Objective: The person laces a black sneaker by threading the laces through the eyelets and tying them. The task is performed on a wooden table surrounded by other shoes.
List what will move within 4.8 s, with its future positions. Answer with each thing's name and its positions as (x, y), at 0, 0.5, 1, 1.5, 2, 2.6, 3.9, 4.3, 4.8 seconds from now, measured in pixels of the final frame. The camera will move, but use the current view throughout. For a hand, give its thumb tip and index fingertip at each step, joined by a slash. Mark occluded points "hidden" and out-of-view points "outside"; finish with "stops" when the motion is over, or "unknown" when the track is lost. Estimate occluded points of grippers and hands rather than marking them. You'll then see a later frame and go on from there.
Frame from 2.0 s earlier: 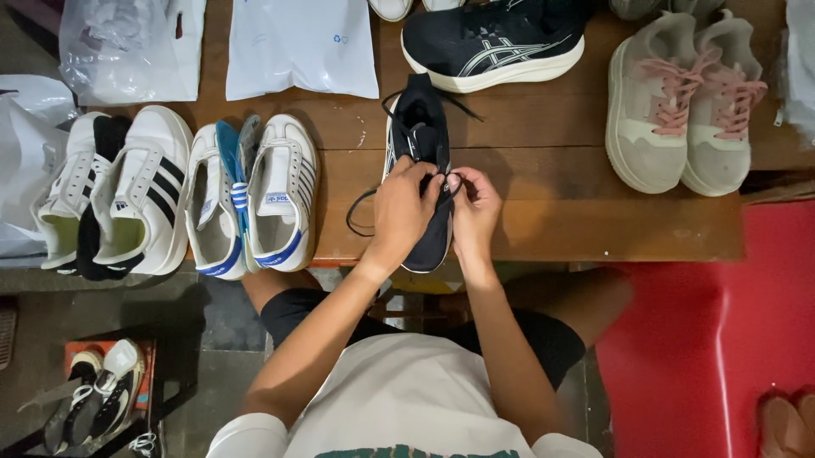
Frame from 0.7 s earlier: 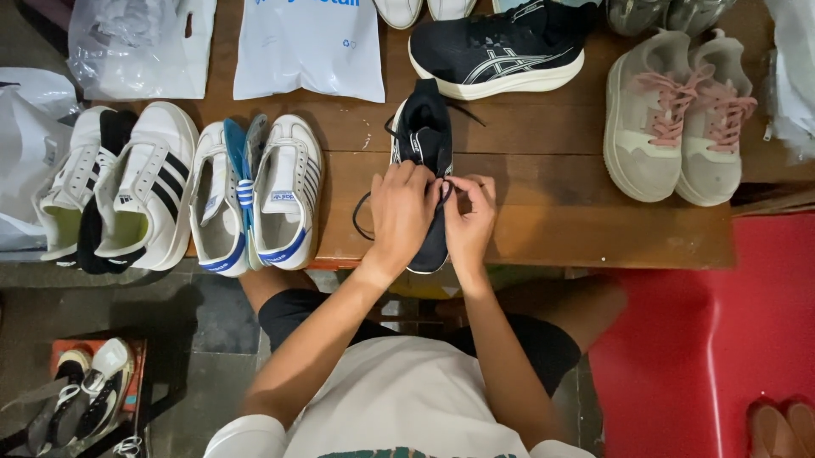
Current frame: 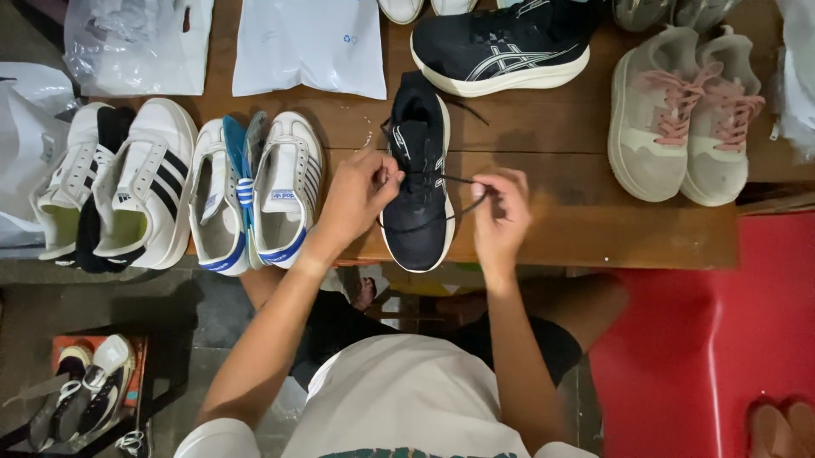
black shoelace: (448, 197) (501, 188) (500, 191) (499, 189) (438, 184) (331, 200) (289, 210) (294, 208) (280, 198)
left hand: (404, 177)/(395, 180) (414, 185)/(408, 183) (425, 181)/(419, 178) (424, 178)/(419, 181) (344, 184)/(342, 190) (126, 231)/(124, 235) (12, 255)/(42, 249) (33, 247)/(49, 254) (16, 221)/(36, 226)
right hand: (476, 181)/(475, 179) (587, 180)/(598, 183) (583, 172)/(586, 178) (578, 171)/(583, 175) (521, 155)/(526, 158) (450, 185)/(450, 181) (443, 187)/(459, 180) (451, 178)/(465, 184) (431, 220)/(414, 217)

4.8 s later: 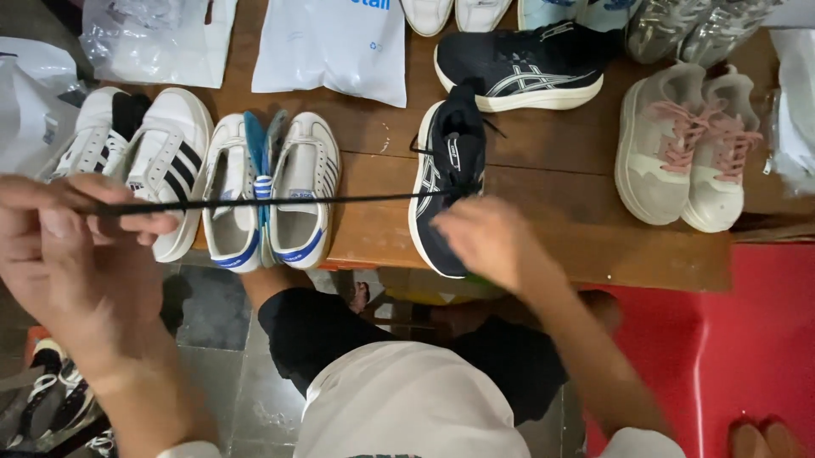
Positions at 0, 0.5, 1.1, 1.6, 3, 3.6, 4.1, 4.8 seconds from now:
black shoelace: (318, 200) (405, 146) (383, 172) (365, 155) (433, 178) (489, 202) (473, 199) (439, 198)
left hand: (62, 206)/(76, 213) (202, 126)/(192, 92) (308, 163)/(260, 116) (140, 102)/(138, 90) (353, 148)/(343, 136) (431, 196)/(432, 188) (426, 191)/(433, 183) (424, 196)/(425, 185)
right hand: (454, 231)/(437, 226) (417, 214)/(444, 181) (417, 225)/(423, 193) (466, 203)/(456, 195) (498, 197)/(487, 176) (562, 235)/(553, 214) (540, 233)/(534, 202) (460, 169)/(458, 166)

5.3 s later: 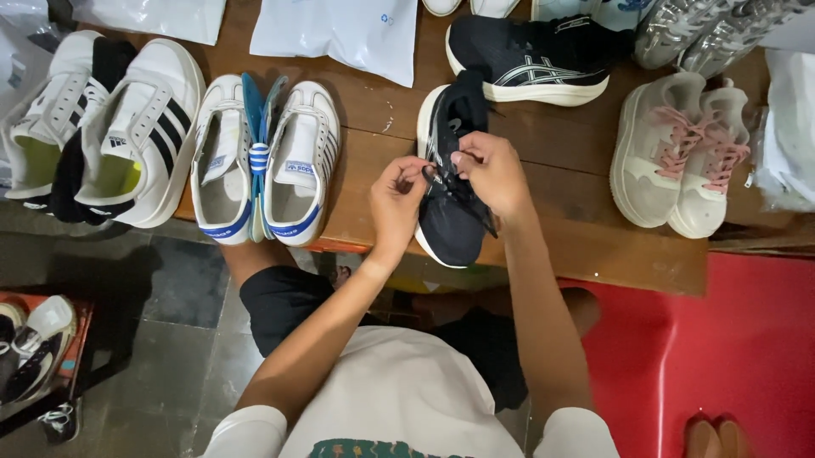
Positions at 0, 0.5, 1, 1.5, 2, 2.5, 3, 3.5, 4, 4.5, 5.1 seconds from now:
left hand: (430, 167)/(428, 162) (431, 165)/(427, 162) (432, 160)/(428, 159) (430, 165)/(427, 163) (428, 164)/(427, 162) (431, 172)/(432, 176) (436, 176)/(436, 175) (437, 174)/(433, 169) (440, 175)/(444, 151) (430, 180)/(439, 159) (422, 175)/(432, 153)

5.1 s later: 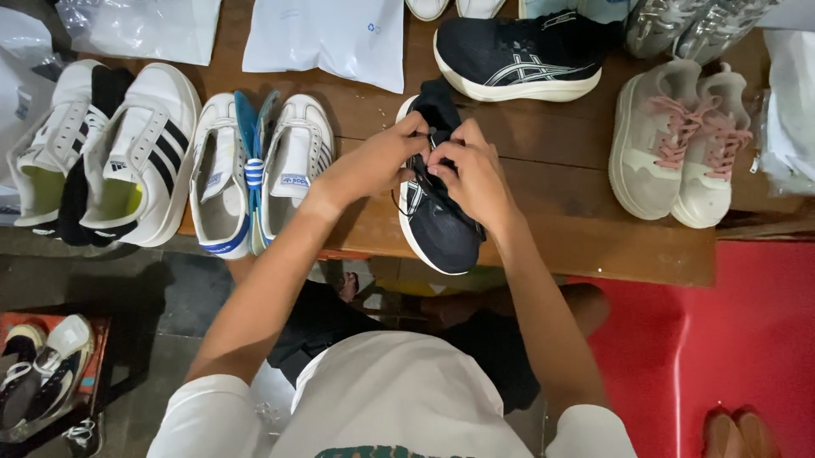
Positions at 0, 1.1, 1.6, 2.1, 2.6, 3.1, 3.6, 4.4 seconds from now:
black shoelace: (433, 191) (474, 168) (469, 167) (459, 173) (434, 185) (430, 184) (451, 174) (453, 177)
left hand: (414, 180)/(422, 158) (422, 175)/(432, 161) (395, 179)/(394, 180) (396, 153)/(397, 144) (446, 155)/(438, 133) (454, 151)/(449, 154) (454, 153)/(443, 162) (414, 176)/(407, 154)
right hand: (434, 166)/(434, 167) (595, 167)/(599, 162) (583, 165)/(585, 163) (564, 194)/(566, 190) (477, 167)/(477, 157) (458, 177)/(460, 177) (529, 172)/(532, 174) (529, 185)/(530, 182)

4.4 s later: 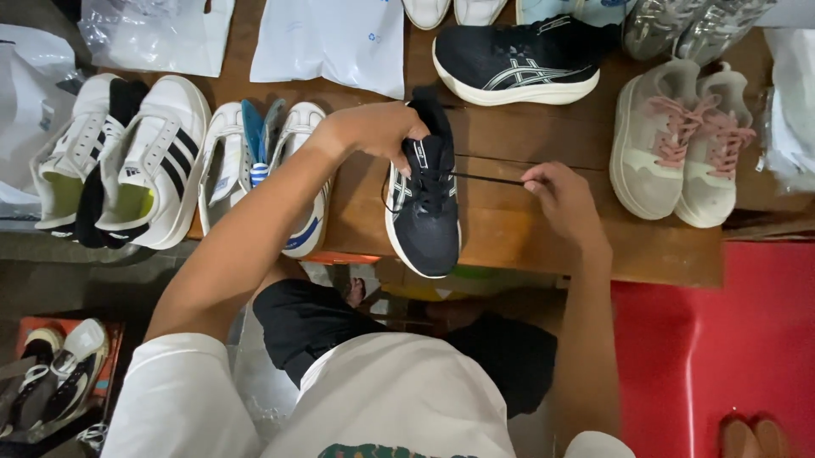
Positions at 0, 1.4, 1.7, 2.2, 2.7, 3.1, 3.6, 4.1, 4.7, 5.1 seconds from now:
black shoelace: (451, 178) (425, 186) (425, 184) (427, 187) (428, 190) (428, 186) (436, 188) (434, 174) (407, 158) (453, 189)
left hand: (412, 177)/(404, 155) (449, 149)/(436, 156) (446, 145)/(440, 154) (410, 183)/(438, 152) (413, 183)/(432, 160) (441, 158)/(439, 155) (448, 157)/(451, 148) (411, 82)/(436, 56) (328, 78)/(322, 47) (368, 138)/(377, 113)
right hand: (525, 185)/(527, 182) (453, 173)/(455, 168) (458, 161)/(462, 160) (462, 169)/(468, 169) (462, 172)/(469, 173) (462, 177)/(468, 177) (479, 183)/(482, 175) (484, 139)/(484, 121) (436, 213)/(437, 211) (519, 191)/(527, 184)

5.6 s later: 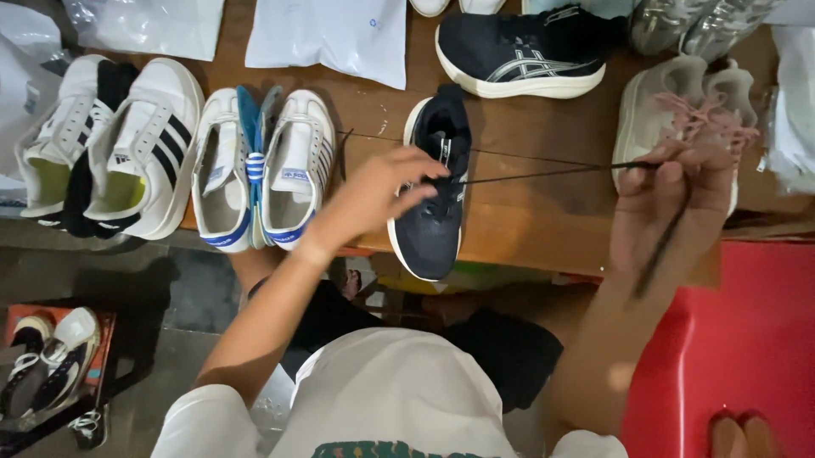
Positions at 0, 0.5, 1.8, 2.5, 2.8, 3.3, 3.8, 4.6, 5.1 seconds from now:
black shoelace: (520, 177) (527, 188) (447, 189) (451, 223) (454, 223) (455, 219) (449, 209) (455, 209) (458, 204)
left hand: (434, 194)/(451, 173) (483, 212)/(482, 209) (393, 194)/(392, 208) (448, 179)/(458, 167) (459, 173)/(454, 164) (448, 166)/(450, 174) (457, 166)/(456, 174) (451, 168)/(462, 169) (455, 180)/(465, 172)
right hand: (669, 166)/(683, 164) (670, 149)/(683, 136) (530, 184)/(527, 174) (479, 177)/(486, 168) (478, 175)/(486, 170) (474, 171)/(484, 168) (474, 181)/(471, 178) (470, 180)/(472, 176) (467, 179)/(468, 173)

